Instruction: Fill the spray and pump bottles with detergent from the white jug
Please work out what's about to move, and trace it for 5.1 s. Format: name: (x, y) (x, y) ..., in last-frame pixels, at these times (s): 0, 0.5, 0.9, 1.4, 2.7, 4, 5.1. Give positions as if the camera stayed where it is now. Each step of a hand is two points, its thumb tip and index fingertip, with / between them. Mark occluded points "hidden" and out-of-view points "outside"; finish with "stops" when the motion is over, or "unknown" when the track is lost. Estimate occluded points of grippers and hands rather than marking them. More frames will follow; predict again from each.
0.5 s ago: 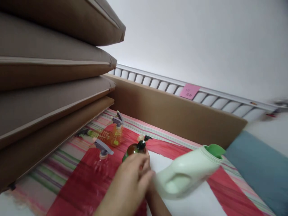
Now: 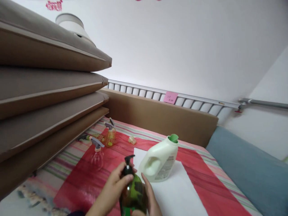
dark green bottle: (134, 196) outside outside outside outside outside (134, 191)
black pump head: (129, 163) (149, 180) (162, 195) (161, 198) (171, 203) (164, 204) (117, 182)
left hand: (133, 173)/(134, 164) (143, 183)/(144, 170) (159, 199)/(155, 182) (152, 197)/(151, 183) (163, 198)/(157, 188) (158, 196)/(153, 181) (123, 178)/(116, 166)
right hand: (139, 204)/(141, 174) (176, 212)/outside outside outside outside outside/(168, 215) unknown

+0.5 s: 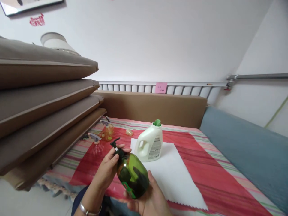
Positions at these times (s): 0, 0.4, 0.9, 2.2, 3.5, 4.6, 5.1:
dark green bottle: (134, 176) (144, 186) (140, 186) (149, 186) (150, 179) (120, 164) (134, 159)
black pump head: (117, 147) (127, 154) (126, 156) (129, 157) (132, 163) (107, 159) (131, 153)
white detergent jug with green spout: (150, 143) (150, 143) (150, 143) (150, 143) (150, 143) hidden (163, 147)
left hand: (120, 153)/(123, 146) (132, 162)/(133, 154) (129, 162)/(131, 155) (136, 161)/(134, 157) (138, 164)/(136, 156) (114, 158)/(109, 151) (133, 155)/(132, 147)
right hand: (148, 170)/(128, 177) (154, 178)/(138, 185) (151, 180)/(136, 188) (158, 193)/(157, 175) (160, 180)/(150, 178) unknown

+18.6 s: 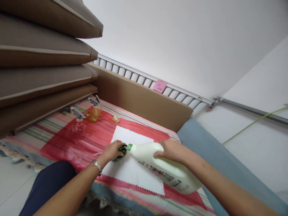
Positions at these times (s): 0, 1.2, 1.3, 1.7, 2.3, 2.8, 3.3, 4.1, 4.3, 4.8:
dark green bottle: (119, 153) (119, 153) (119, 153) (117, 153) (124, 148) (129, 145) (123, 146) (123, 146) (123, 146) (118, 145)
black pump head: (121, 148) (121, 148) (120, 148) (116, 147) (115, 146) (115, 144) (121, 145) (134, 145) (144, 141) (134, 134)
white detergent jug with green spout: (162, 165) (163, 166) (162, 167) (153, 170) (143, 132) stops
left hand: (122, 155)/(126, 145) (122, 155)/(125, 145) (121, 155)/(125, 144) (118, 153)/(121, 143) (117, 151)/(120, 141) (118, 149)/(120, 141) (119, 150)/(119, 138) (139, 152)/(140, 138) (127, 150)/(128, 132) (120, 155)/(122, 139)
right hand: (156, 155)/(159, 149) (155, 155)/(159, 149) (155, 156)/(158, 150) (153, 159)/(156, 156) (148, 132)/(151, 136) (144, 135)/(146, 136) (148, 145)/(149, 142) (127, 152)/(127, 146) (135, 142)/(137, 138) (127, 134)/(130, 132)

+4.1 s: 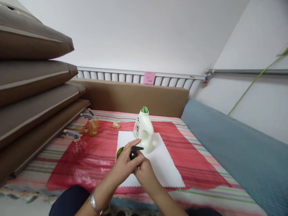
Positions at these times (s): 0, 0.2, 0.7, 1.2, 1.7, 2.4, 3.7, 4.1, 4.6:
black pump head: (135, 151) (144, 142) (134, 137) (129, 148) (129, 147) (128, 149) (126, 147) (128, 147) (128, 149)
left hand: (141, 157)/(139, 140) (131, 157)/(127, 137) (128, 163)/(126, 145) (127, 163)/(126, 145) stops
right hand: (130, 160)/(128, 153) (135, 147)/(137, 141) (127, 140)/(130, 136) (124, 152)/(125, 147) (125, 150)/(126, 146) (124, 152)/(126, 144) (124, 152)/(125, 145) stops

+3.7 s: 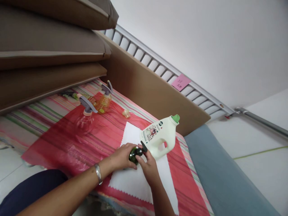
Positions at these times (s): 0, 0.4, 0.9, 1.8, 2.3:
left hand: (136, 169)/(139, 147) (135, 169)/(138, 147) (135, 170)/(139, 147) (135, 163)/(137, 146) (133, 162)/(137, 146)

